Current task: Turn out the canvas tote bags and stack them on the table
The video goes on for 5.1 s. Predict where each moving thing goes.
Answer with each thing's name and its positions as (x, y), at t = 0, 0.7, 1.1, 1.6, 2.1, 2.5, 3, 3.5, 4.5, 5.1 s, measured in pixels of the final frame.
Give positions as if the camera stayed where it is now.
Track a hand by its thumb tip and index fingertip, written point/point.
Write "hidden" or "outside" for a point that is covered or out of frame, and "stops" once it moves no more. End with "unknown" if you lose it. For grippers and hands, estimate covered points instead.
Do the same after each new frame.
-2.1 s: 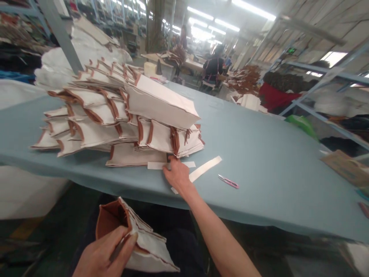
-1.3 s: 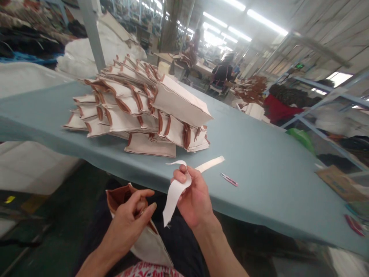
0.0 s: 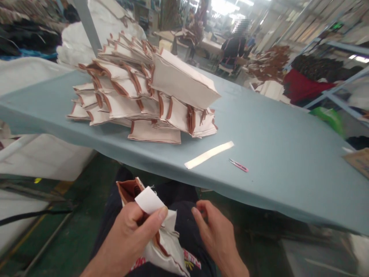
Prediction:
cream canvas tote bag with brown lining: (155, 235) (152, 230) (148, 230) (151, 233) (146, 214) (149, 224) (151, 224) (154, 223) (131, 223) (128, 223)
white fabric strip: (151, 202) (155, 206) (149, 205) (153, 203) (154, 193) (152, 198) (162, 203) (174, 204) (157, 218) (152, 217)
left hand: (165, 206)/(163, 231) (167, 217)/(162, 241) (159, 212)/(155, 235) (163, 210)/(159, 228) (159, 202)/(160, 205) (155, 198)/(158, 203) unknown
right hand: (190, 209)/(194, 212) (155, 206)/(152, 206) (155, 203)/(155, 195) (157, 204)/(154, 202) (162, 195)/(157, 199) (164, 200)/(155, 205) (158, 204)/(161, 205) (171, 197)/(171, 208) (150, 216)/(161, 227) (147, 208)/(158, 221)

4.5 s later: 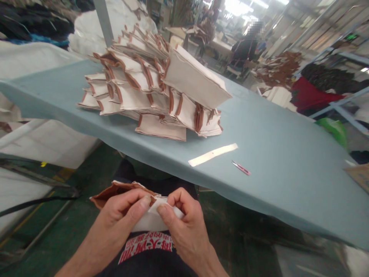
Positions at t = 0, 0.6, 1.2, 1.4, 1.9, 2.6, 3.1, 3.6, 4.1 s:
cream canvas tote bag with brown lining: (138, 209) (136, 210) (139, 207) (138, 205) (140, 207) (139, 204) (139, 208) (139, 235) (137, 227)
white fabric strip: (164, 207) (160, 205) (160, 202) (160, 203) (160, 203) (159, 207) (151, 215) (150, 245) (139, 244)
left hand: (152, 196)/(155, 211) (151, 196)/(144, 217) (146, 198)/(150, 203) (148, 198)/(151, 203) (150, 199)/(151, 205) (151, 202)/(155, 202) (146, 203)/(152, 207) (141, 203)/(147, 215) (124, 205)/(137, 213)
right hand: (157, 205)/(166, 216) (155, 198)/(163, 211) (155, 195)/(163, 207) (154, 197)/(163, 207) (154, 198)/(162, 208) (156, 194)/(162, 205) (150, 193)/(152, 202) (141, 211)/(139, 188) (137, 209)/(152, 211)

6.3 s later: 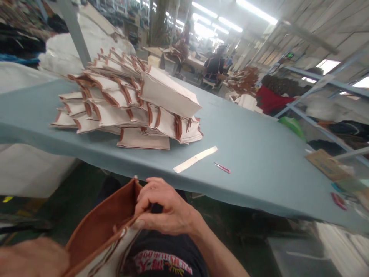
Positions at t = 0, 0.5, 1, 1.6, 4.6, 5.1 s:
cream canvas tote bag with brown lining: (107, 242) (107, 253) (125, 248) (111, 251) (104, 248) (117, 227)
right hand: (120, 238)/(134, 223) (129, 233)/(152, 230) (134, 209)/(156, 208) (114, 236)/(138, 217) (114, 235)/(117, 235) (106, 241)/(121, 232)

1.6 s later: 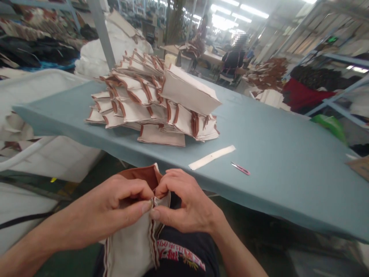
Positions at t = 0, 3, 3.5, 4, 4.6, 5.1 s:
cream canvas tote bag with brown lining: (137, 231) (129, 228) (139, 212) (130, 222) (157, 232) (154, 230)
right hand: (141, 218)/(159, 205) (137, 218)/(139, 219) (131, 222)/(143, 217) (147, 210)/(160, 204) (144, 212)/(157, 212) (156, 200)/(160, 207)

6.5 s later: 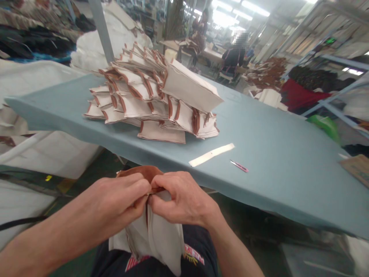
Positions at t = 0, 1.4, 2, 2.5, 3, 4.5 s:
cream canvas tote bag with brown lining: (149, 225) (146, 215) (144, 218) (159, 219) (158, 212) (157, 215)
left hand: (137, 194)/(135, 210) (139, 210)/(124, 226) (125, 191)/(107, 213) (142, 200)/(145, 204) (152, 198)/(143, 211) (156, 200)/(147, 214)
right hand: (152, 200)/(157, 201) (149, 219)/(153, 216) (152, 199)/(164, 188) (141, 219)/(154, 203) (137, 233)/(158, 188) (154, 205)/(167, 204)

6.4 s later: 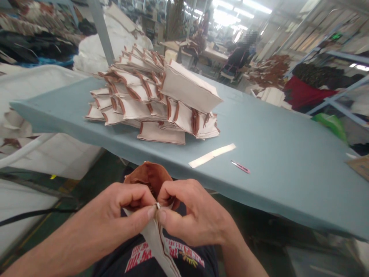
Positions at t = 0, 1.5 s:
cream canvas tote bag with brown lining: (153, 223) (143, 205)
left hand: (152, 209)/(142, 227) (151, 190)/(149, 208)
right hand: (157, 213)/(166, 215) (150, 198)/(155, 196)

